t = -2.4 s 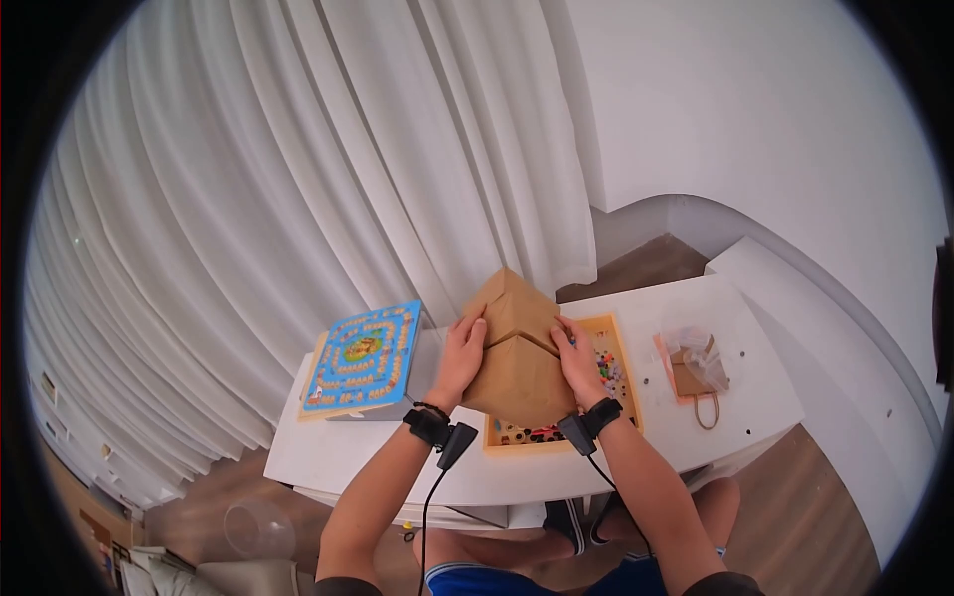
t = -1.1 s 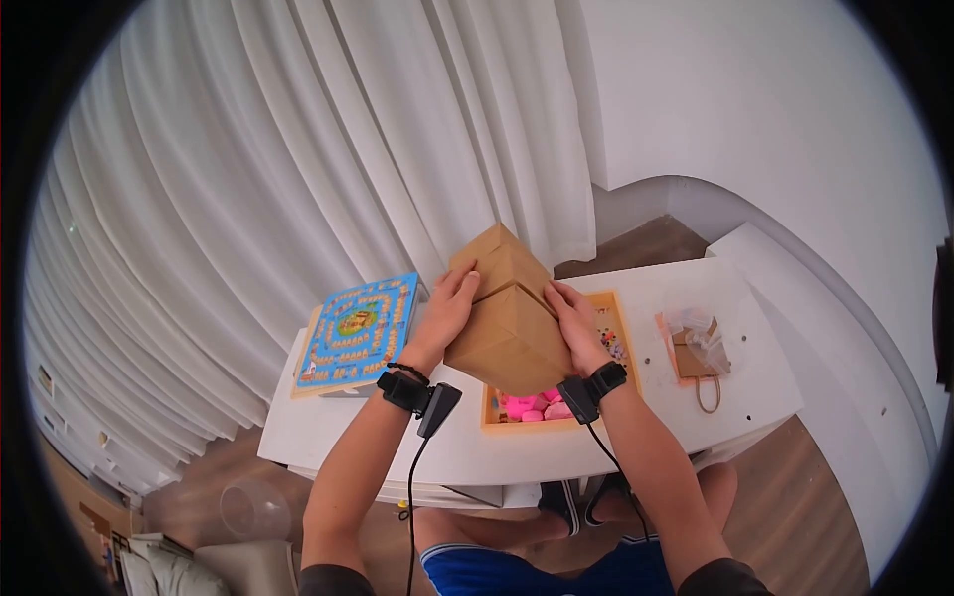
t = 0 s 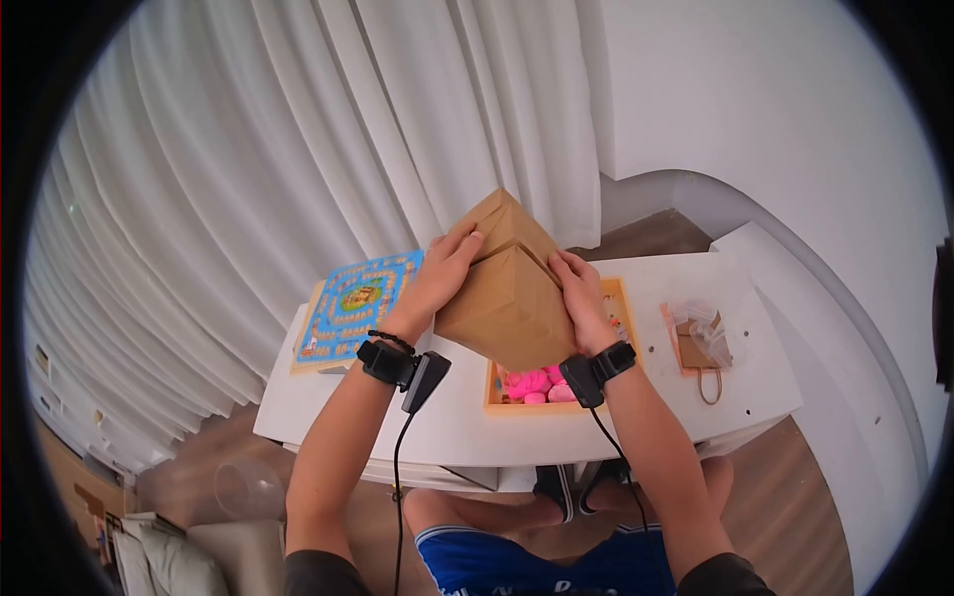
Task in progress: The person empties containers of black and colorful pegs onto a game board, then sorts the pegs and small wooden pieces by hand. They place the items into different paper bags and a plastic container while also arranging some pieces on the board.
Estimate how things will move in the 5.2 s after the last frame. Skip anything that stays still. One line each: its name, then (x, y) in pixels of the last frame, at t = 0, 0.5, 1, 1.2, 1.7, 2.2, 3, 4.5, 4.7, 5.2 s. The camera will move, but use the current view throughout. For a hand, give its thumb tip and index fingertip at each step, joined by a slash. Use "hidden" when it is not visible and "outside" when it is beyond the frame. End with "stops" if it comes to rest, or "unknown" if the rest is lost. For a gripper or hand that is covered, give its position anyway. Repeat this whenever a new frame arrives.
clipped-together brown paper bags: (504, 283) (504, 267) (504, 259) (481, 250) (450, 317) stops
left hand: (476, 235)/(468, 228) (459, 224)/(465, 215) (436, 289)/(459, 280) (443, 336)/(459, 331) (428, 381)/(429, 375) (446, 394)/(441, 396) (542, 355)/(545, 320) (536, 322)/(542, 316) (538, 307)/(543, 312) (524, 312)/(519, 327)
right hand: (554, 256)/(550, 254) (562, 233)/(555, 225) (509, 202)/(497, 198) (475, 211)/(472, 200) (404, 287)/(410, 281) (360, 292)/(355, 293) (579, 368)/(569, 342) (626, 299)/(617, 299) stops

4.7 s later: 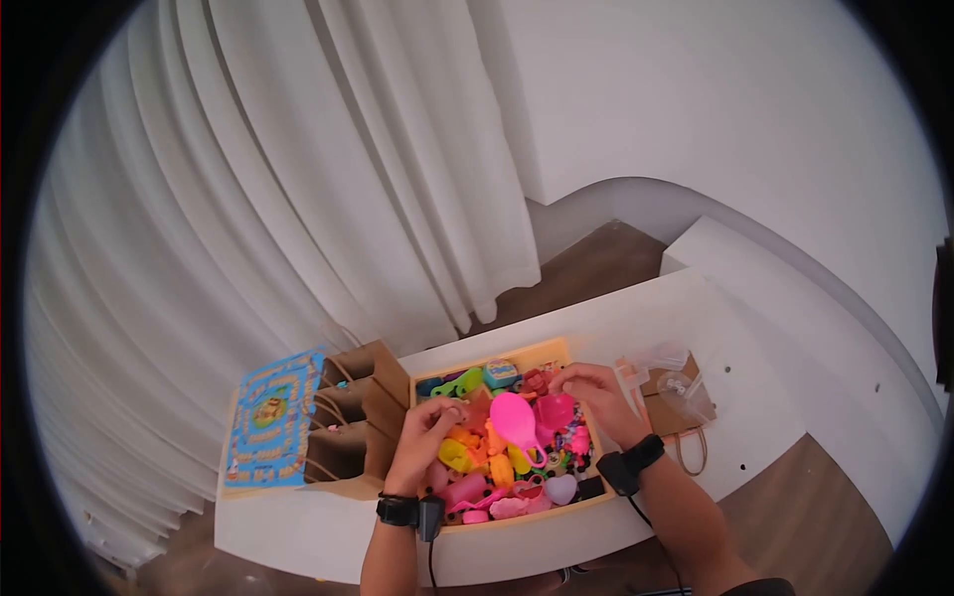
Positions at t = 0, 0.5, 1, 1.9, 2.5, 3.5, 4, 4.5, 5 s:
left hand: (456, 411)/(464, 416) (442, 419)/(438, 438) (444, 419)/(439, 438) (446, 420)/(438, 439) (483, 482)/(485, 434) (469, 441)/(472, 423) (477, 487)/(473, 471) stops
right hand: (567, 386)/(555, 387) (570, 387)/(557, 388) (558, 413)/(542, 400) (580, 386)/(562, 384) stops

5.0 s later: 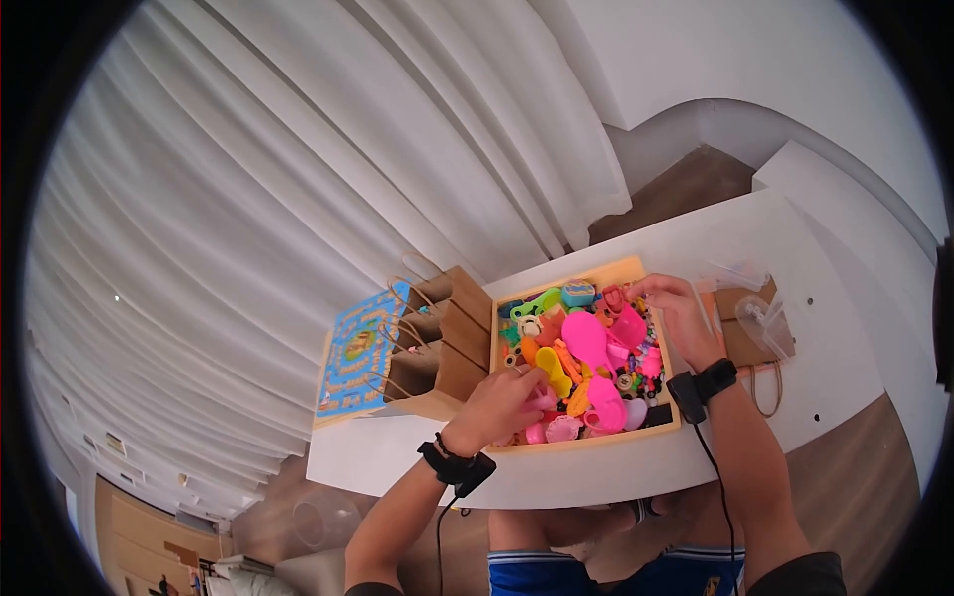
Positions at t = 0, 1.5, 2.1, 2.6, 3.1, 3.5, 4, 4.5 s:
small rounded pink toy: hidden (516, 417) (516, 417) (519, 416) (417, 345) hidden hidden hidden
left hand: (540, 409)/(540, 385) (469, 383)/(476, 367) (472, 384)/(480, 373) (515, 412)/(523, 397) (408, 345)/(419, 336) (513, 429)/(516, 418) (458, 378)/(460, 370) (522, 388)/(520, 385)

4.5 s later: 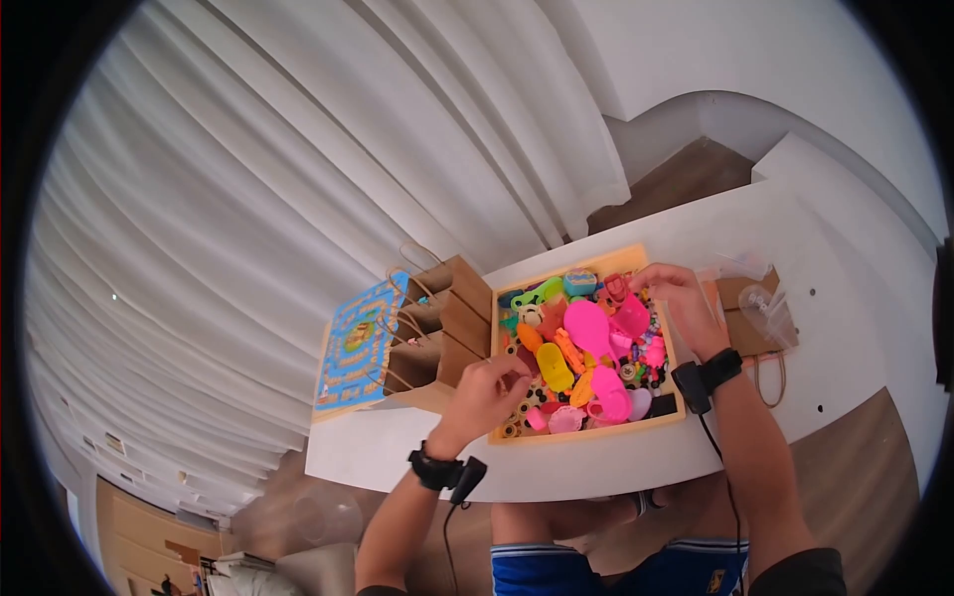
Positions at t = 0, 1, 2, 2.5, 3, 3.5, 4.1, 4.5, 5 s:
flat pink toy hand mirror: (608, 393) (608, 393) (608, 393) (609, 390) (418, 362) hidden hidden hidden hidden
small round pink case: (535, 419) (535, 419) (535, 419) (535, 419) (535, 419) (536, 420) (489, 341) hidden hidden
left hand: (525, 379)/(523, 375) (532, 368)/(538, 367) (532, 366)/(539, 367) (529, 365)/(535, 366) (529, 364)/(534, 365) (531, 359)/(538, 361) (527, 360)/(533, 365) (529, 360)/(536, 362) (524, 356)/(529, 357)
right hand: (653, 291)/(636, 290) (633, 310)/(630, 302) (564, 349)/(555, 335) (593, 389)/(588, 371) (425, 332)/(423, 325) (510, 439)/(512, 426) (462, 370)/(453, 357) (505, 351)/(495, 336) (573, 362)/(557, 335)

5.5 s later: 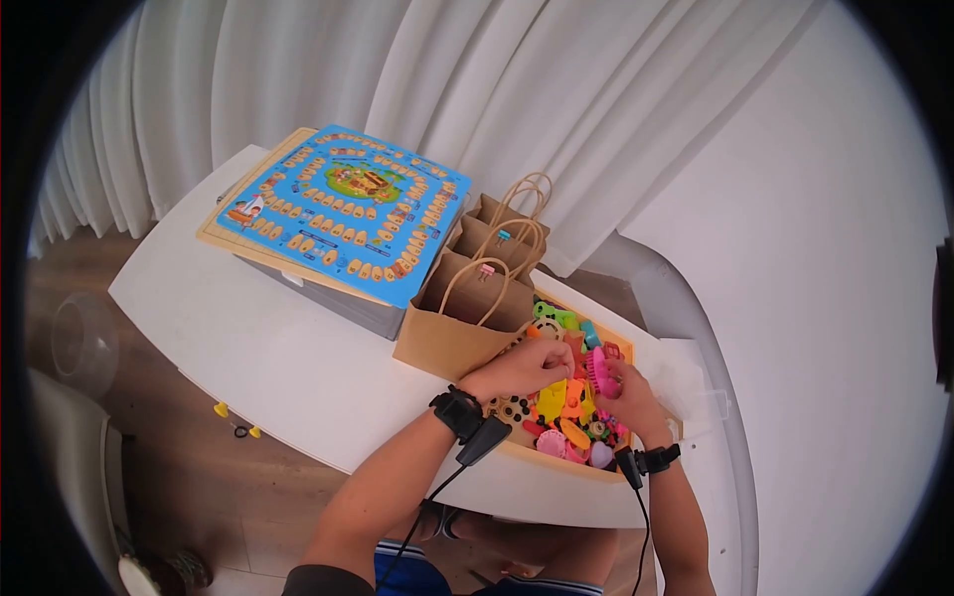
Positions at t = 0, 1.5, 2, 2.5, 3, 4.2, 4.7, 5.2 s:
bright pink toy hairbrush: (601, 372) (503, 314) stops
bright pink toy scoop: hidden (608, 407) (607, 412) (609, 339) (460, 308) stops
lilac heart and small pink toy: (601, 454) (601, 454) (601, 454) (601, 454) (601, 454) (607, 454) (624, 381) hidden
right hand: (600, 396)/(607, 362) (611, 409)/(608, 384) (605, 419)/(609, 396) (611, 344)/(611, 345) (610, 345)/(606, 333) (600, 461)/(599, 443) (617, 388)/(621, 370) (598, 325)/(598, 314)

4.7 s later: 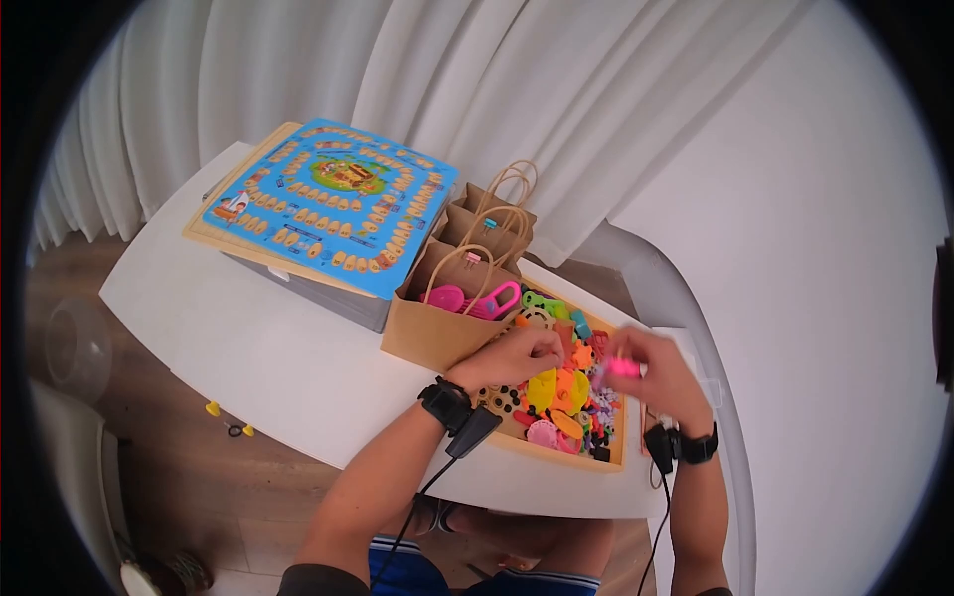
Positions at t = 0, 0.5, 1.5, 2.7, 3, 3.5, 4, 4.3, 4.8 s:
light pink toy basket: (543, 434) (543, 434) (543, 434) (574, 455) (574, 449) (571, 428) (576, 390) (553, 300) (498, 284)
left hand: (558, 360)/(558, 362) (557, 362)/(555, 366) (551, 365)/(555, 369) (583, 444)/(589, 432) (586, 445)/(594, 437) (581, 420)/(591, 416) (584, 380)/(595, 371) (561, 287)/(566, 277) (510, 256)/(507, 244)
right hand: (608, 377)/(611, 359) (587, 313)/(586, 302) (650, 372)/(643, 367) stops

